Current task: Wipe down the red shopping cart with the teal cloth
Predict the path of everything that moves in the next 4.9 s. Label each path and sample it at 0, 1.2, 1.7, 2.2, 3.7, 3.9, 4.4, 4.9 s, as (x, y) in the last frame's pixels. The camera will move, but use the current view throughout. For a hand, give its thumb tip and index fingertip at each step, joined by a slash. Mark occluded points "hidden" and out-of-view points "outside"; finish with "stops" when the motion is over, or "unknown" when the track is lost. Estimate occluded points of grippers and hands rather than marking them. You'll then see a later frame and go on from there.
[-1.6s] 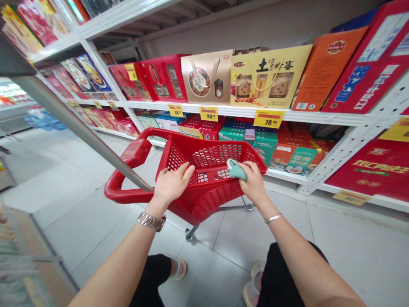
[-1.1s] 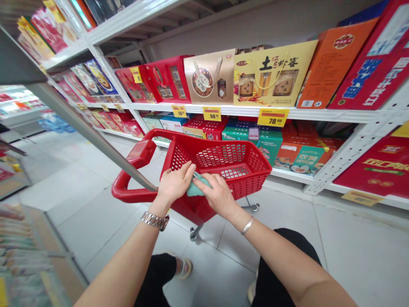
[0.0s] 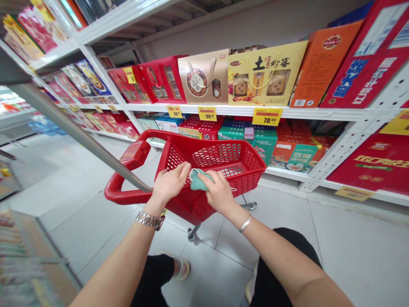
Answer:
red shopping cart: (203, 168) (203, 179) (201, 172) (202, 177) (202, 177) (202, 177) (202, 179) (203, 180)
teal cloth: (199, 181) (261, 165) (206, 187) (213, 192) (192, 203) (208, 194) (267, 172) (239, 168)
right hand: (209, 187)/(196, 176) (264, 172)/(261, 160) (214, 193)/(202, 186) (218, 193)/(209, 191) (200, 204)/(191, 200) (217, 195)/(208, 190) (271, 178)/(268, 167) (244, 179)/(241, 163)

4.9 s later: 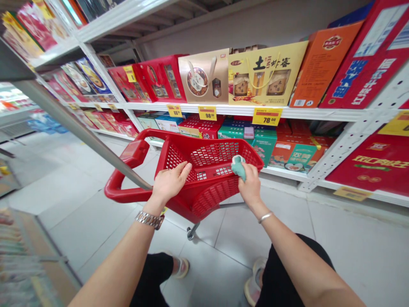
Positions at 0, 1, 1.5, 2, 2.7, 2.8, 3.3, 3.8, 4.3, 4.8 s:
red shopping cart: (202, 179) (202, 179) (202, 180) (204, 171) (205, 196) (206, 196) (206, 204) (185, 198) (177, 200) (182, 211)
teal cloth: (238, 167) (245, 165) (239, 167) (191, 185) (255, 197) (266, 201) (259, 214) (210, 235) (225, 222) (203, 260)
left hand: (187, 167)/(185, 165) (186, 167)/(185, 163) (185, 168)/(184, 164) (185, 169)/(184, 164) (185, 177)/(186, 172) (185, 178)/(186, 173) (194, 192)/(193, 191) (199, 213)/(204, 212) (199, 232)/(208, 219) (180, 250)/(195, 227)
right hand: (243, 179)/(240, 162) (252, 170)/(248, 164) (244, 172)/(238, 159) (192, 191)/(186, 175) (255, 205)/(249, 189) (265, 209)/(260, 193) (259, 222)/(255, 205) (225, 244)/(209, 234) (229, 216)/(224, 212) (201, 274)/(204, 247)

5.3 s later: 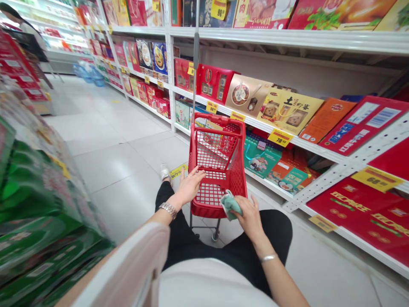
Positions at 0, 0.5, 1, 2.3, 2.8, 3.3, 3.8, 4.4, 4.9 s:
teal cloth: (230, 205) (211, 205) (225, 205) (207, 211) (220, 210) (237, 199) (236, 166) (225, 176) (214, 189)
left hand: (198, 183)/(208, 176) (206, 186)/(212, 177) (202, 180)/(206, 172) (206, 182)/(208, 184) (204, 184)/(205, 184) (201, 185)/(203, 184) (201, 187)/(203, 185) (179, 174)/(184, 170) (203, 191)/(202, 176)
right hand: (233, 208)/(229, 200) (212, 209)/(210, 199) (227, 207)/(225, 199) (213, 214)/(206, 209) (230, 214)/(223, 206) (237, 206)/(240, 190) (239, 175)/(235, 166) (224, 183)/(224, 177) (215, 199)/(211, 187)

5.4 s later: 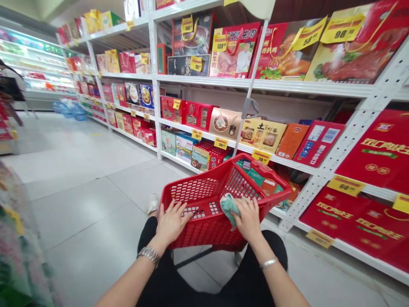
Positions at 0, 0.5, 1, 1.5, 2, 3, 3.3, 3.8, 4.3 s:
red shopping cart: (214, 209) (223, 205) (224, 199) (217, 206) (216, 209) (217, 203) (217, 203) (217, 200) (215, 209)
teal cloth: (229, 208) (283, 192) (210, 216) (246, 204) (252, 201) (188, 221) (187, 219) (209, 213) (269, 191)
left hand: (190, 213)/(187, 205) (193, 207)/(194, 208) (193, 209)/(192, 213) (182, 207)/(183, 214) (183, 210)/(182, 218) (178, 213)/(177, 222) (177, 213)/(178, 220) (178, 209)/(177, 219) (178, 209)/(176, 219)
right hand: (234, 210)/(230, 202) (286, 187)/(286, 185) (211, 211)/(216, 208) (248, 199)/(249, 196) (253, 198)/(256, 197) (186, 226)/(195, 215) (189, 224)/(195, 213) (212, 217)/(215, 208) (278, 195)/(273, 187)

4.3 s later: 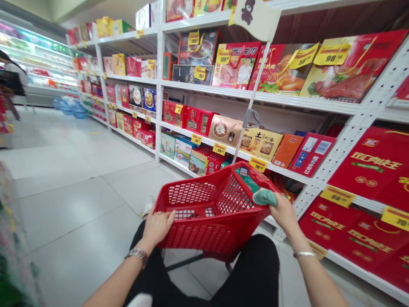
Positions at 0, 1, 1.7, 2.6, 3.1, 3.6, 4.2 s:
red shopping cart: (211, 213) (207, 212) (211, 200) (210, 184) (207, 197) (197, 195) (195, 198)
teal cloth: (265, 198) hidden (236, 194) (208, 197) (254, 190) (217, 188) (235, 196)
left hand: (175, 211)/(172, 222) (172, 210)/(170, 221) (199, 192)/(201, 190) (199, 192)/(203, 196) (196, 191)/(195, 200) (210, 197)/(199, 184) (201, 199)/(197, 189)

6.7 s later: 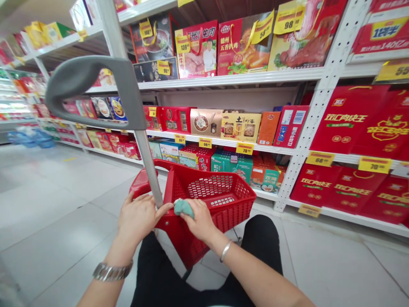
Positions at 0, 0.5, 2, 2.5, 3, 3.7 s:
red shopping cart: (201, 203) (194, 210) (188, 205) (182, 206) (183, 200) (186, 201)
teal cloth: (183, 208) (223, 203) (219, 203) (223, 204) (179, 205) (230, 199)
left hand: (170, 202)/(158, 202) (153, 199)/(143, 185) (177, 190)/(173, 192) (171, 191)/(165, 194) (171, 192)/(167, 195) (176, 186)/(172, 189)
right hand: (182, 214)/(181, 205) (220, 206)/(218, 200) (219, 207)/(217, 200) (223, 207)/(220, 202) (177, 212)/(178, 203) (229, 202)/(226, 197)

